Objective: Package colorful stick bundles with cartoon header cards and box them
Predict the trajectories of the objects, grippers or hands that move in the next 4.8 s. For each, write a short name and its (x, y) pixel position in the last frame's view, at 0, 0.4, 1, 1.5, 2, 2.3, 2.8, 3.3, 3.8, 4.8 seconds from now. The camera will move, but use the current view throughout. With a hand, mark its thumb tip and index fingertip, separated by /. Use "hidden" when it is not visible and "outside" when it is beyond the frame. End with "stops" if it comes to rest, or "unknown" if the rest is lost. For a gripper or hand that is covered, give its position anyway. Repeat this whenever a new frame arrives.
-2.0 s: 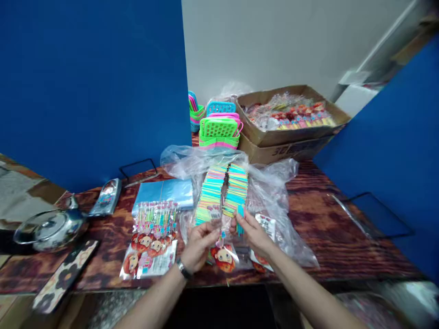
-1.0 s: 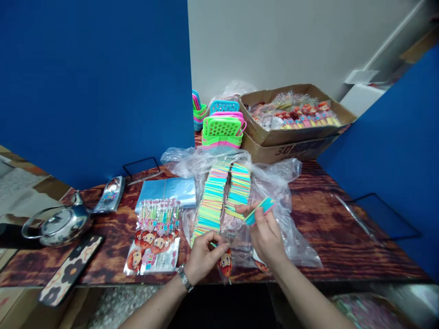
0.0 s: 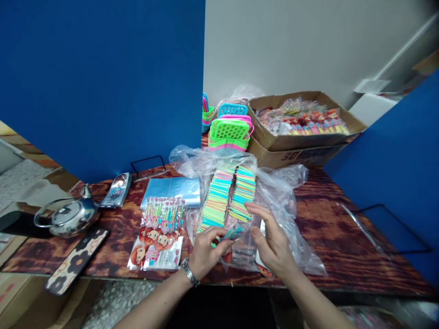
clear cartoon-printed bag: (227, 247) (219, 246) (152, 236) (155, 229) (151, 223) stops
bundle of colorful sticks: (231, 235) (222, 237) (158, 222) (157, 214) (153, 213) stops
clear cartoon-printed bag: (271, 242) (271, 242) (271, 242) (268, 245) (270, 244) (267, 248) (236, 257) (235, 263) (234, 258) (232, 247)
left hand: (231, 240)/(232, 235) (224, 240)/(230, 234) (158, 220)/(158, 216) (155, 209)/(152, 210) (230, 227)/(227, 213) (254, 239)/(254, 247) (241, 253)/(231, 254) (239, 258)/(231, 260) (238, 251)/(229, 254) (233, 240)/(225, 245)
right hand: (253, 228)/(247, 210) (236, 237)/(231, 231) (271, 217)/(268, 213) (272, 223)/(275, 224) (277, 217)/(273, 219) (266, 228)/(265, 227) (245, 216)/(240, 211) (242, 213)/(239, 213) (244, 209)/(242, 211) (243, 213)/(240, 215)

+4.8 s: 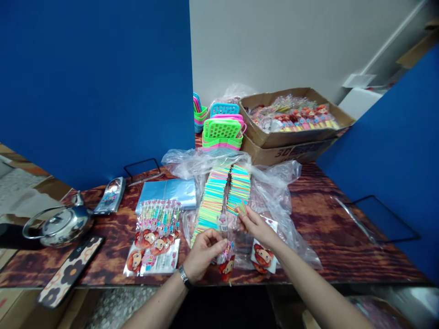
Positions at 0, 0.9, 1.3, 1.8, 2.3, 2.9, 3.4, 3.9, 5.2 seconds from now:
clear cartoon-printed bag: (227, 247) (234, 256) (229, 260) (227, 233) (224, 238) (222, 236) (217, 242) (197, 237) (150, 233)
bundle of colorful sticks: (241, 211) (241, 219) (241, 224) (256, 209) (240, 217) (226, 230) (219, 240) (196, 235) (152, 221)
left hand: (227, 240)/(220, 245) (231, 242)/(229, 242) (226, 247)/(222, 246) (227, 245)/(221, 250) (226, 243)/(223, 247) (221, 240)/(222, 239) (221, 243)/(225, 240) (193, 240)/(193, 245) (247, 250)/(245, 234)

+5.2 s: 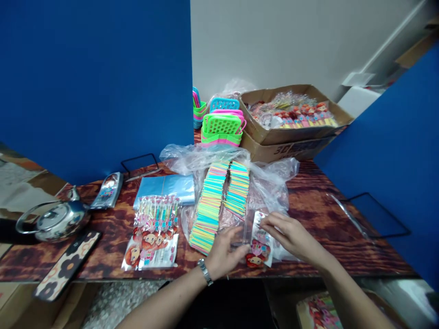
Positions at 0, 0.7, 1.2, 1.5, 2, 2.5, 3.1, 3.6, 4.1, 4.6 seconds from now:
clear cartoon-printed bag: (258, 239) (228, 270) (231, 277) (233, 269) (232, 244) (228, 250) (222, 252) (222, 255) (222, 257) (224, 249)
bundle of colorful sticks: hidden hidden hidden (236, 211) (233, 232) (228, 237) (230, 214) (228, 212) (229, 212) (246, 208)
left hand: (246, 244)/(245, 229) (234, 255)/(228, 256) (234, 261)/(228, 262) (233, 253)/(226, 256) (227, 227)/(224, 229) (224, 236)/(218, 241) (218, 239)/(213, 245) (220, 241)/(215, 246) (220, 242)/(215, 247) (223, 242)/(218, 246)
right hand: (265, 225)/(263, 229) (241, 211)/(240, 206) (238, 208)/(236, 209) (241, 207)/(239, 208) (230, 236)/(223, 233) (222, 237)/(214, 234) (233, 216)/(233, 215) (229, 217)/(230, 213) (229, 216)/(229, 217) (242, 201)/(238, 208)

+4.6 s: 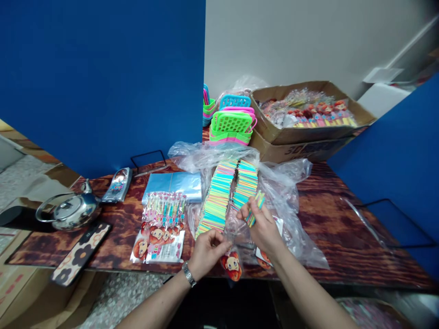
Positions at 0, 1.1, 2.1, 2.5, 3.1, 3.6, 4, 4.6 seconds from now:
clear cartoon-printed bag: (232, 249) (222, 239) (160, 227) (164, 221) (165, 225) stops
bundle of colorful sticks: (255, 209) (222, 233) (162, 213) (165, 208) (167, 212) stops
clear cartoon-printed bag: (270, 242) (270, 242) (270, 242) (273, 240) (283, 240) (250, 250) (242, 267) (237, 268)
left hand: (230, 242)/(224, 245) (223, 238)/(227, 231) (161, 214)/(161, 211) (163, 209)/(157, 203) (226, 228)/(224, 210) (247, 245)/(242, 248) (243, 259)/(237, 263) (241, 261)/(235, 265)
right hand: (251, 202)/(246, 208) (238, 238)/(230, 230) (263, 214)/(258, 210) (272, 220)/(272, 214) (277, 215)/(272, 215) (258, 225)/(253, 227) (236, 204)/(231, 200) (237, 205)/(236, 200)

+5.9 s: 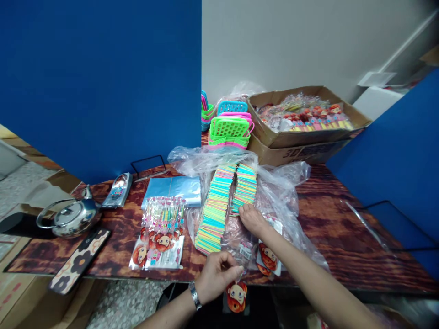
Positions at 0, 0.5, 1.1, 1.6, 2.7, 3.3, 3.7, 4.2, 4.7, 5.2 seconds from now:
clear cartoon-printed bag: (239, 281) (240, 278) (237, 240) (242, 257) (230, 262) (232, 251) (231, 248) (221, 243) (160, 238) (147, 240)
bundle of colorful sticks: hidden (238, 212) (241, 232) (246, 219) (243, 210) (257, 217) (238, 228) (221, 237) (167, 224) (151, 224)
left hand: (244, 267)/(235, 273) (244, 264)/(236, 269) (237, 225)/(234, 227) (236, 244)/(233, 245) (229, 253)/(227, 257) (231, 247)/(228, 250) (231, 245)/(228, 248) (227, 244)/(228, 240) (174, 228)/(173, 231) (152, 219)/(149, 221)
right hand: (244, 213)/(242, 214) (243, 212)/(240, 213) (235, 234)/(231, 231) (242, 220)/(237, 221) (244, 210)/(242, 212) (259, 212)/(248, 210) unknown

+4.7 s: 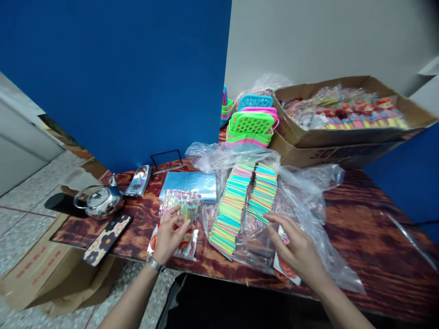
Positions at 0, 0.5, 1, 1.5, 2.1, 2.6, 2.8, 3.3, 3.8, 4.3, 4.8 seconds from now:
clear cartoon-printed bag: (177, 228) (163, 229) (167, 224) (172, 220) (165, 218) stops
bundle of colorful sticks: (184, 217) (168, 214) (170, 213) (172, 205) (159, 213) stops
clear cartoon-printed bag: (287, 257) (287, 257) (287, 257) (287, 257) (296, 251) (244, 271) (240, 270) (242, 278) (244, 277) (245, 278) (252, 242)
bundle of colorful sticks: hidden hidden hidden hidden hidden hidden hidden hidden hidden (254, 210) (255, 224)
left hand: (190, 221)/(189, 224) (168, 210)/(165, 212) (173, 216)/(169, 204) (178, 219)/(178, 201) (279, 248)/(276, 232) (249, 260)/(242, 264) (245, 260)/(236, 263) (250, 266)/(238, 269) (251, 266)/(239, 268) (251, 263)/(240, 267) (259, 236)/(252, 239)
right hand: (270, 231)/(264, 218) (284, 234)/(278, 225) (220, 257)/(214, 254) (298, 228)/(297, 225) (307, 231)/(300, 232) (258, 227)/(249, 224) (250, 229)/(245, 225) (258, 218)/(259, 213) (260, 213)/(258, 215) (260, 212)/(256, 213) (252, 229)/(247, 230)

